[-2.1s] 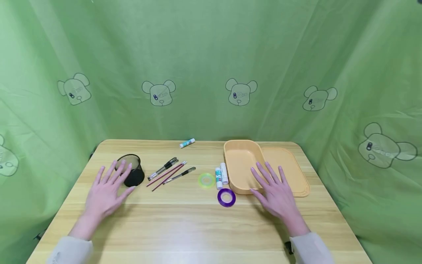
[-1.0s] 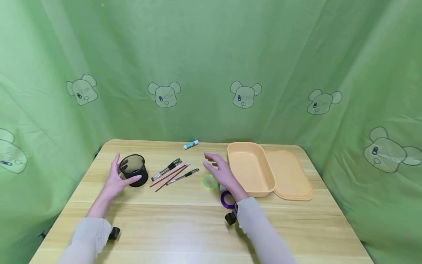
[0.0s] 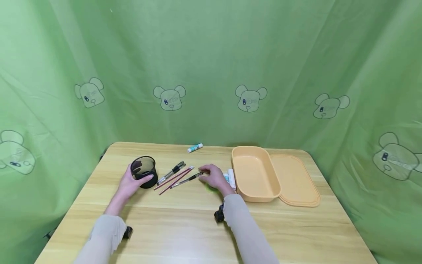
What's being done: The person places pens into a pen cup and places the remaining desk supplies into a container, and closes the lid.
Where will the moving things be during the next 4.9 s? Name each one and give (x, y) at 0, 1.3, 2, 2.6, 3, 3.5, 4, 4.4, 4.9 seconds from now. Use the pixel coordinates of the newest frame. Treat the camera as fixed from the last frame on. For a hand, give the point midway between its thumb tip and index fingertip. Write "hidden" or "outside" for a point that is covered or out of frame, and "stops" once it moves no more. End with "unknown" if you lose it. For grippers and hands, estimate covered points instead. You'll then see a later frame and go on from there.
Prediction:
black mesh pen cup: (144, 172) (146, 171) (150, 172) (154, 172) stops
black gel pen: (187, 180) (188, 180) (189, 168) (189, 153) (183, 154) (175, 158) (164, 165) (163, 170) (163, 169)
left hand: (157, 167) (159, 167) (163, 167) (167, 168) stops
right hand: (209, 172) (211, 178) (216, 164) (217, 151) (210, 149) (200, 150) (184, 154) (177, 161) (179, 159)

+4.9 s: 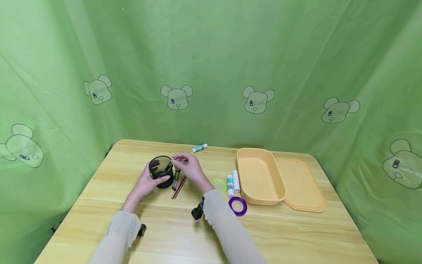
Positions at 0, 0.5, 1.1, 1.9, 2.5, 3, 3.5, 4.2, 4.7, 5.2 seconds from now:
red pencil with eraser: (181, 185) (181, 185) (183, 183) (182, 187) (179, 192) (177, 192) (177, 190) (181, 187) (189, 177) (193, 169)
right hand: (184, 159) (205, 159) (201, 165) (200, 170) (200, 177) (203, 179) (205, 180) (208, 178) (211, 167) (217, 155)

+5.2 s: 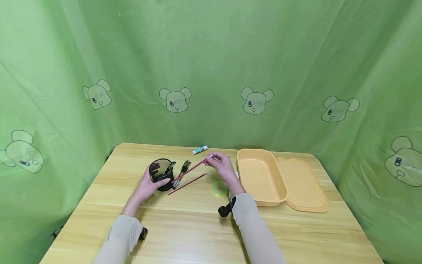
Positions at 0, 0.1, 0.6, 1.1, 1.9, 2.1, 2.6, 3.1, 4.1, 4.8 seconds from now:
red pencil with eraser: (190, 170) (191, 168) (192, 160) (188, 158) (179, 165) (176, 166) (173, 169) (173, 169) (175, 166) (175, 166)
right hand: (217, 157) (218, 154) (220, 147) (214, 147) (200, 154) (196, 156) (189, 161) (190, 161) (212, 172) (214, 179)

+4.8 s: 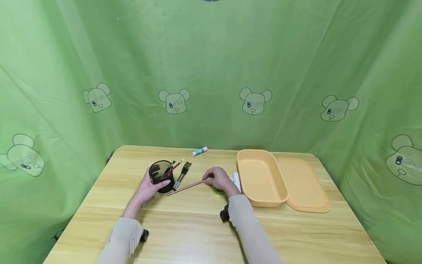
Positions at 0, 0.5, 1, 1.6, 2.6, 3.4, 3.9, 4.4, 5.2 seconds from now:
red pencil with eraser: (189, 186) (190, 186) (192, 175) (196, 163) (201, 159) (200, 159) (194, 157) (187, 162) (178, 168)
right hand: (214, 180) (215, 180) (215, 162) (223, 149) (228, 142) (221, 145) (218, 144) (208, 149) (194, 160)

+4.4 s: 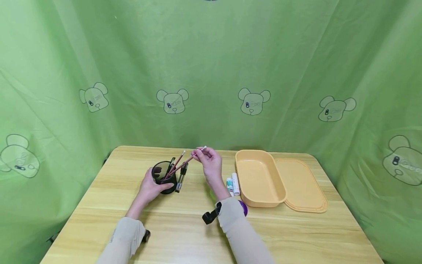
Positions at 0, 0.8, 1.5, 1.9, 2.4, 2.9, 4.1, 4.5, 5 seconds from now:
red pencil with eraser: (185, 163) (177, 169) (175, 170) (177, 166) stops
black gel pen: (183, 177) (183, 177) (183, 177) (183, 177) (183, 177) (183, 177) (191, 178) (194, 170) (200, 163)
right hand: (207, 150) (193, 161) (189, 163) (191, 166) (198, 170) (194, 173) (201, 178) (203, 173) (209, 162)

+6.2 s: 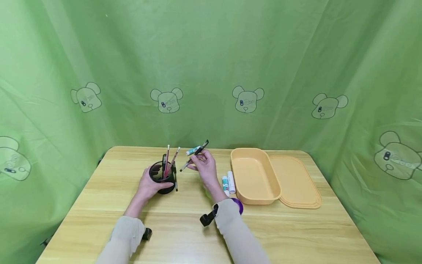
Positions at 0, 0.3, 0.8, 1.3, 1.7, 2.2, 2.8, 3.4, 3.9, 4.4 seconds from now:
black gel pen: (194, 156) (191, 156) (182, 161) (176, 165) (173, 170) (170, 172) (166, 172) stops
black gel pen: (175, 176) (175, 176) (175, 176) (175, 176) (175, 176) (175, 176) (175, 176) (175, 176) (179, 177) (184, 179)
right hand: (204, 154) (200, 155) (191, 160) (185, 165) (182, 165) (184, 166) (189, 171) (187, 177) (191, 180) (195, 181)

